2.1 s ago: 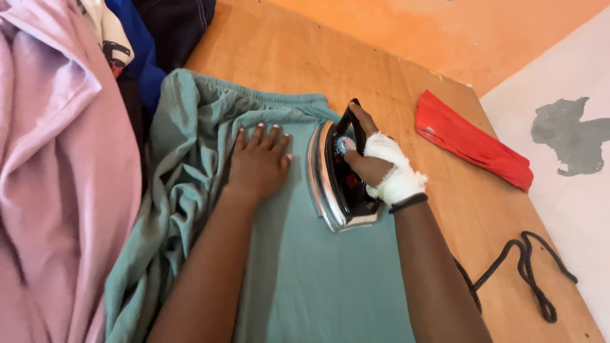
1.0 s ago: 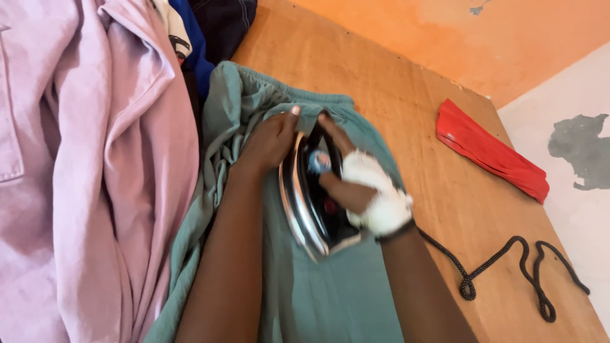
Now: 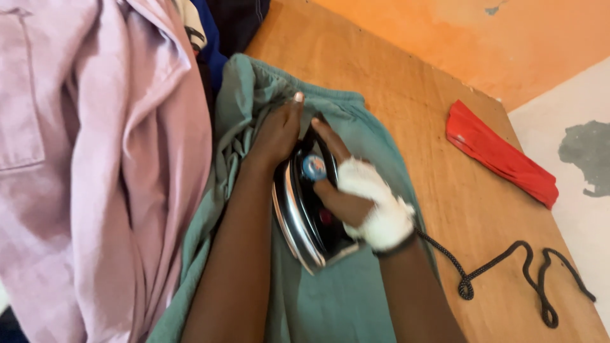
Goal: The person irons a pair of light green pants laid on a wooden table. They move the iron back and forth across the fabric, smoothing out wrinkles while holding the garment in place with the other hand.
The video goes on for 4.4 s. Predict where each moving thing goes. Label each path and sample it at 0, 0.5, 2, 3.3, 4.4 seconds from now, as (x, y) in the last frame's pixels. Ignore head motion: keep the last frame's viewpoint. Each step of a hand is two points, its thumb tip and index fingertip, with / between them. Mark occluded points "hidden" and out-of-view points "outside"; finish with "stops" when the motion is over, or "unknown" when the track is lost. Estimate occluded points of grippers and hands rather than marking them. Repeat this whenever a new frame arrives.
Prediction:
black and chrome iron: (312, 198) (355, 293) (393, 193) (391, 188) (350, 181)
left hand: (298, 97)/(303, 113) (314, 115)/(305, 138) (353, 172)/(357, 149) (346, 157)/(344, 139) (313, 110)/(314, 114)
right hand: (330, 190)/(329, 132) (377, 290)/(363, 223) (399, 174)/(409, 131) (393, 166)/(402, 126) (360, 163)/(361, 115)

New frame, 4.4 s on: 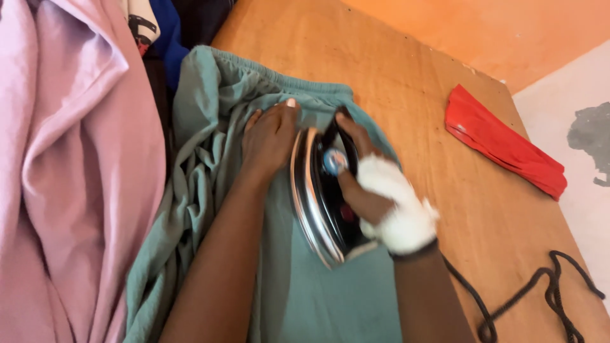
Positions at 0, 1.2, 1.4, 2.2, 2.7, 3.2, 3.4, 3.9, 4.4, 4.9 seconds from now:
black and chrome iron: (330, 191) (382, 191) (366, 171) (344, 242) (327, 166) (351, 272) (333, 228) (305, 164) (337, 295) (338, 157)
left hand: (290, 103)/(294, 105) (305, 140)/(300, 123) (300, 137)/(297, 123) (297, 132)/(290, 119) (293, 121)/(288, 113) (294, 122)/(290, 115) (294, 116)/(290, 111) (281, 91)/(277, 104) (299, 110)/(294, 106) (323, 130)/(326, 107)
right hand: (341, 168)/(342, 111) (412, 166)/(421, 122) (399, 149)/(406, 107) (380, 237)/(375, 185) (355, 169)/(370, 112) (371, 314)/(402, 257) (357, 266)/(386, 205) (314, 200)/(352, 124) (374, 326)/(387, 297) (340, 174)/(380, 115)

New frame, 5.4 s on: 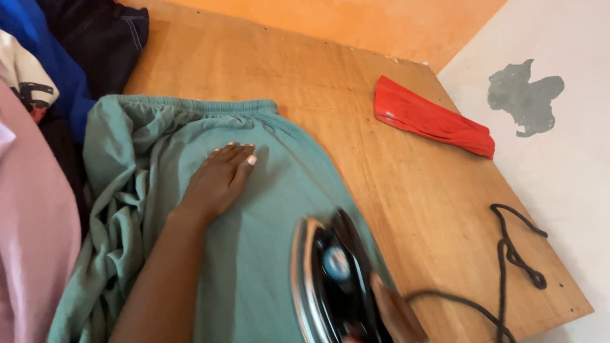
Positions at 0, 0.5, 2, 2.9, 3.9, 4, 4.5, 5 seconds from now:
black and chrome iron: (336, 291) (308, 213) (302, 281) (257, 310) (226, 311) (220, 277) (238, 202) (248, 236)
left hand: (249, 161)/(252, 148) (251, 163)/(251, 148) (247, 163)/(250, 150) (284, 314)/(243, 244) (250, 293)/(199, 214) (247, 257)/(199, 186) (259, 181)/(221, 125) (272, 211)/(255, 149)
right hand: (348, 329)/(374, 267) (321, 238)/(341, 183) (298, 198)/(292, 174) (294, 207)/(291, 173) stops

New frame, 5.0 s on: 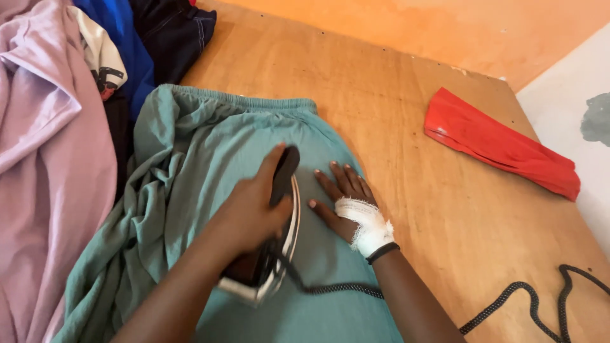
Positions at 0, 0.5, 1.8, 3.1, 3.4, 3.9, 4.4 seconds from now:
black and chrome iron: (269, 229) (277, 193) (221, 287) (258, 257) (284, 182) (252, 253) (268, 198)
left hand: (285, 202)/(278, 145) (291, 167)/(264, 115) (231, 255)/(184, 190) (272, 240)/(254, 166) (302, 154)/(287, 106) (266, 232)/(234, 167) (284, 170)/(262, 116)

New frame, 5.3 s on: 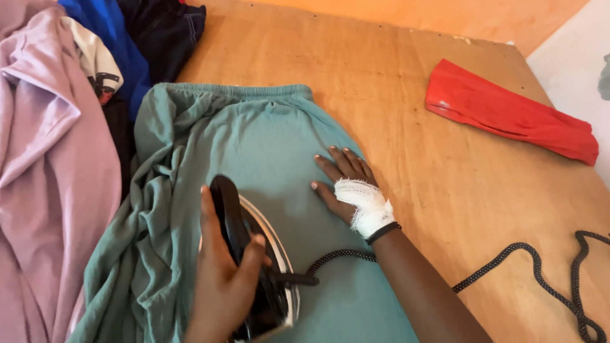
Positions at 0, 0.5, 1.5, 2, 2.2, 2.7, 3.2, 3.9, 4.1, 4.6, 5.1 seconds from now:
black and chrome iron: (250, 262) (258, 162) (263, 172) (252, 235) (276, 242) (234, 198) (276, 267) (236, 206) (237, 230) (327, 312) (243, 202)
left hand: (257, 239)/(204, 185) (262, 129)/(218, 92) (268, 136)/(224, 99) (274, 200)/(204, 169) (246, 216)/(237, 197) (184, 231)/(182, 202) (184, 242)/(183, 211) (170, 246)/(178, 209) stops
right hand: (315, 187)/(318, 157) (316, 186)/(320, 156) (320, 178)/(320, 156) (316, 175)/(316, 160) (298, 190)/(297, 168) (251, 182)/(251, 167) (314, 256)/(322, 258) (248, 190)/(254, 178) (243, 212)/(254, 200) (335, 304)/(358, 301) (247, 188)/(263, 179)

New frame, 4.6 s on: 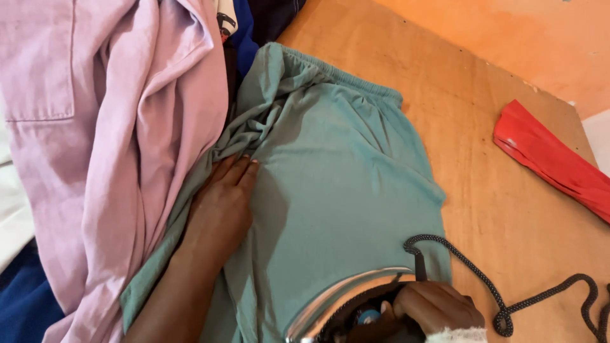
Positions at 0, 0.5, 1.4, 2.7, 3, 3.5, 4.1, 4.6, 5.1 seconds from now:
black and chrome iron: (364, 313) (328, 181) (378, 291) (399, 238) (390, 234) (390, 295) (389, 166) (384, 214) (377, 157)
light green pants: (295, 205) (295, 205) (295, 205) (295, 205) (295, 205) (302, 186) (304, 176) (313, 162) (313, 162)
left hand: (235, 198)/(253, 162) (235, 199)/(252, 163) (238, 198)/(252, 164) (235, 199)/(249, 168) (235, 195)/(248, 168) (361, 147)/(359, 122) (341, 105)/(340, 87) (342, 98)/(340, 80) (341, 98)/(339, 79)
right hand: (380, 309)/(405, 313) (336, 168)/(356, 165) (417, 280)/(431, 277) (424, 255)/(433, 234) (412, 241)/(421, 223) (434, 283)/(443, 268) (411, 173)/(420, 165) (423, 238)/(433, 232) (398, 144)/(409, 142)

